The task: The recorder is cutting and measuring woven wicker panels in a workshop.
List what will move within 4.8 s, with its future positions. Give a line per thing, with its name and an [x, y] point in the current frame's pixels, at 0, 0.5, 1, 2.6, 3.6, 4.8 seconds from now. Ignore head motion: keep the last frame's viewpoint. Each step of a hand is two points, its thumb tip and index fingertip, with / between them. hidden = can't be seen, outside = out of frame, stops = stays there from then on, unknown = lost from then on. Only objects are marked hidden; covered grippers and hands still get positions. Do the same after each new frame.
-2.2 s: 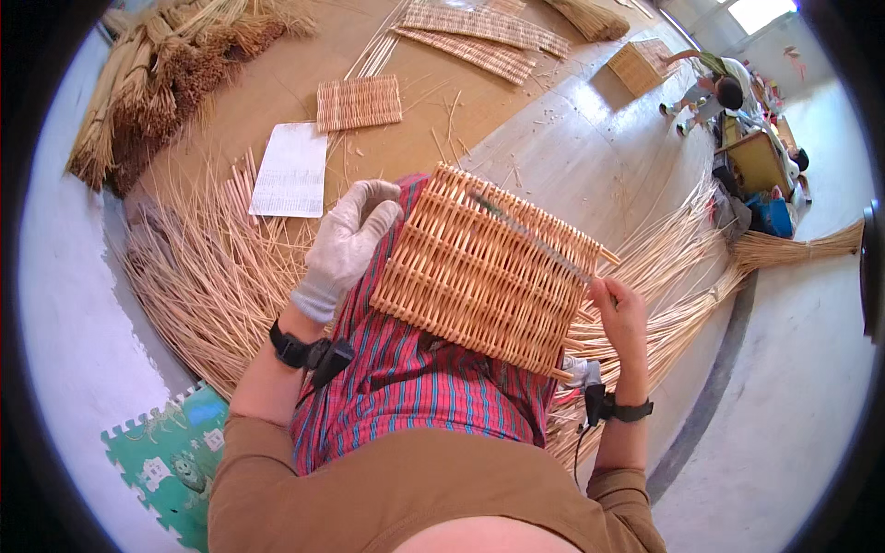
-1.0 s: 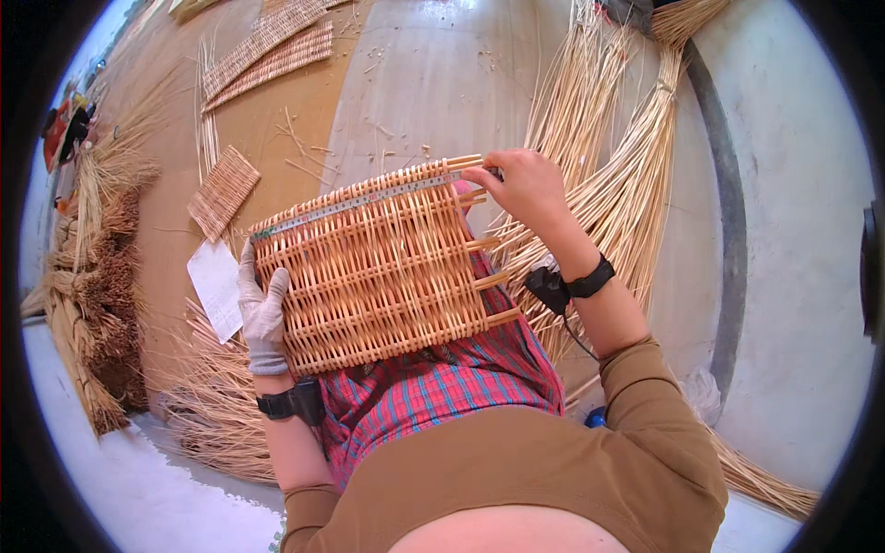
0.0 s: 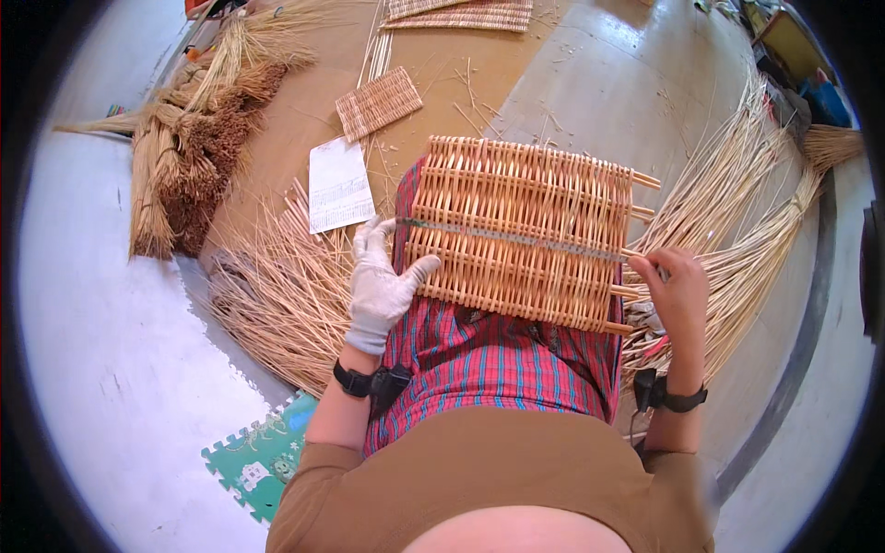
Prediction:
large woven wicker panel with protruding stakes: [520, 232] [523, 224] [520, 224] [522, 227] [527, 228] [521, 197]
small tape measure: [658, 267] [646, 273] [661, 251] hidden hidden [608, 360]
left hand: [437, 261]/[392, 219] [424, 255]/[398, 221] [427, 256]/[397, 214] [434, 254]/[403, 207] [575, 299]/[616, 267] [540, 284]/[581, 245]
right hand: [635, 258]/[650, 265] [628, 264]/[642, 268] [641, 238]/[652, 244] [731, 259]/[736, 262] [600, 334]/[625, 309] [598, 350]/[592, 326]

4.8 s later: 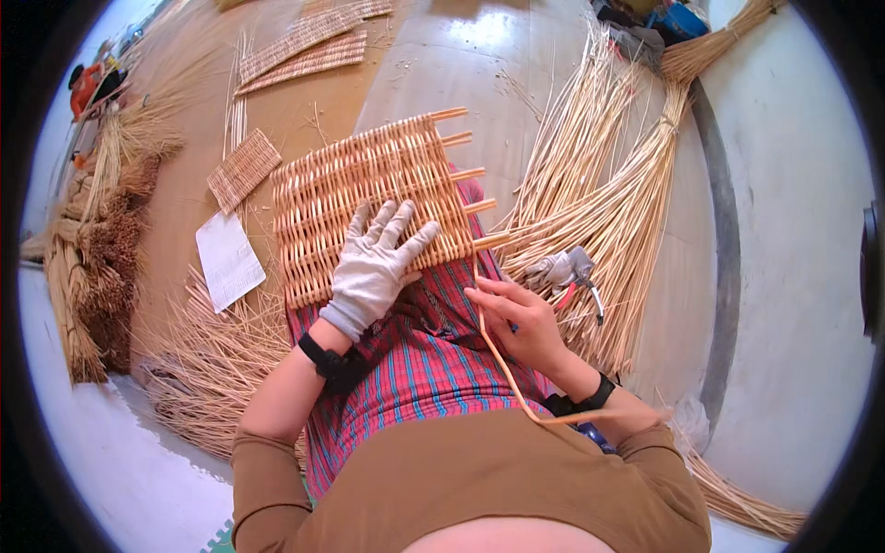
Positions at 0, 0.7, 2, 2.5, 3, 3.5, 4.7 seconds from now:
large woven wicker panel with protruding stakes: [371, 207] [347, 214] [370, 209] [354, 212] [351, 209] [351, 213] [344, 219]
small tape measure: [509, 321] [450, 226] hidden [366, 265] stops
left hand: [415, 278]/[435, 227] [393, 270]/[388, 255] [328, 286]/[289, 266] [337, 301]/[302, 285] [341, 308]/[305, 296] [337, 301]/[307, 294] [335, 311]/[298, 297]
right hand: [492, 315]/[473, 294] [424, 247]/[409, 198] [461, 262]/[479, 226] [329, 293]/[290, 266] [306, 278]/[291, 251] [308, 268]/[290, 250] [304, 277]/[276, 255]

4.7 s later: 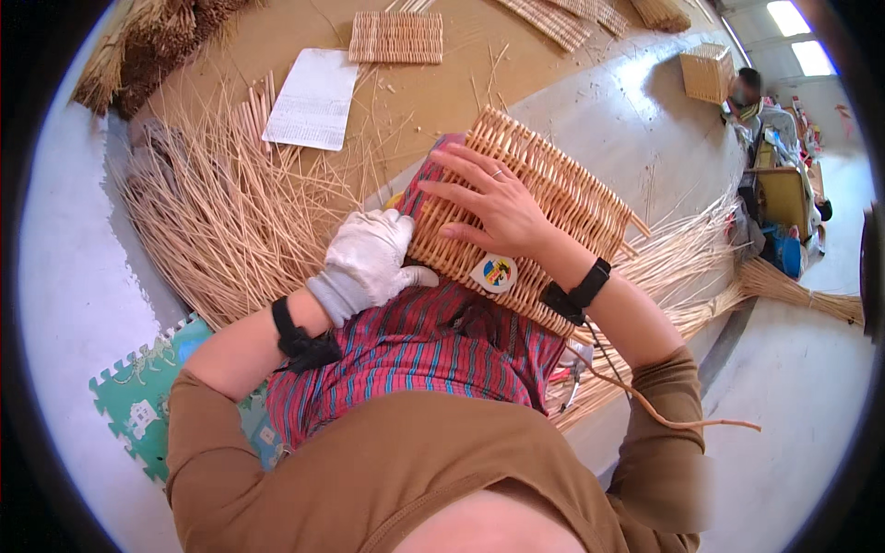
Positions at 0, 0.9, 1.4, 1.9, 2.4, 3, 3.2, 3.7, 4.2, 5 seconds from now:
large woven wicker panel with protruding stakes: [520, 221] [523, 218] [551, 233] [515, 228] [510, 223] [523, 234] [518, 233] [517, 222] [525, 233] [520, 222]
small tape measure: [494, 274] [494, 274] [525, 260] [630, 237] [633, 256] [630, 311] [609, 322] [602, 313] [604, 349] [583, 336]
left hand: [434, 280]/[400, 229] [413, 262]/[396, 233] [511, 231]/[520, 221] [480, 148]/[461, 113] [453, 133]/[456, 98] [421, 157]/[430, 127] [410, 212]/[401, 171] [421, 201]/[409, 157] [419, 266]/[401, 203] [394, 240]/[377, 212]
right hand: [440, 232]/[428, 184] [459, 266]/[445, 221] [505, 271]/[519, 203] [627, 226]/[632, 233] [633, 244]/[638, 252] [627, 293]/[631, 298] [603, 310]/[609, 315] [599, 302]/[606, 308] [595, 338]/[601, 341] [583, 328]/[586, 331]

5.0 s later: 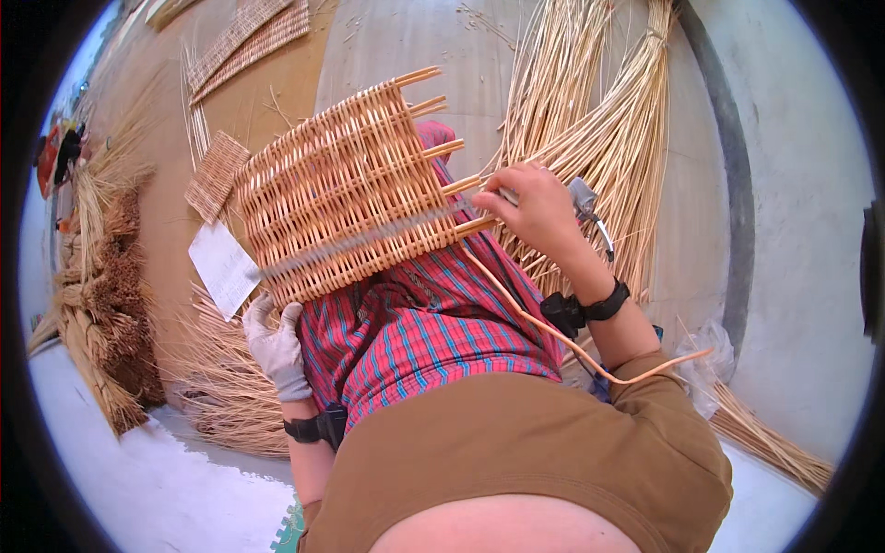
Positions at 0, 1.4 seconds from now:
large woven wicker panel with protruding stakes: [346, 194] [363, 188]
small tape measure: [506, 198] [533, 248]
left hand: [296, 304]/[274, 300] [513, 275]/[532, 249]
right hand: [475, 199]/[494, 194] [561, 233]/[564, 201]

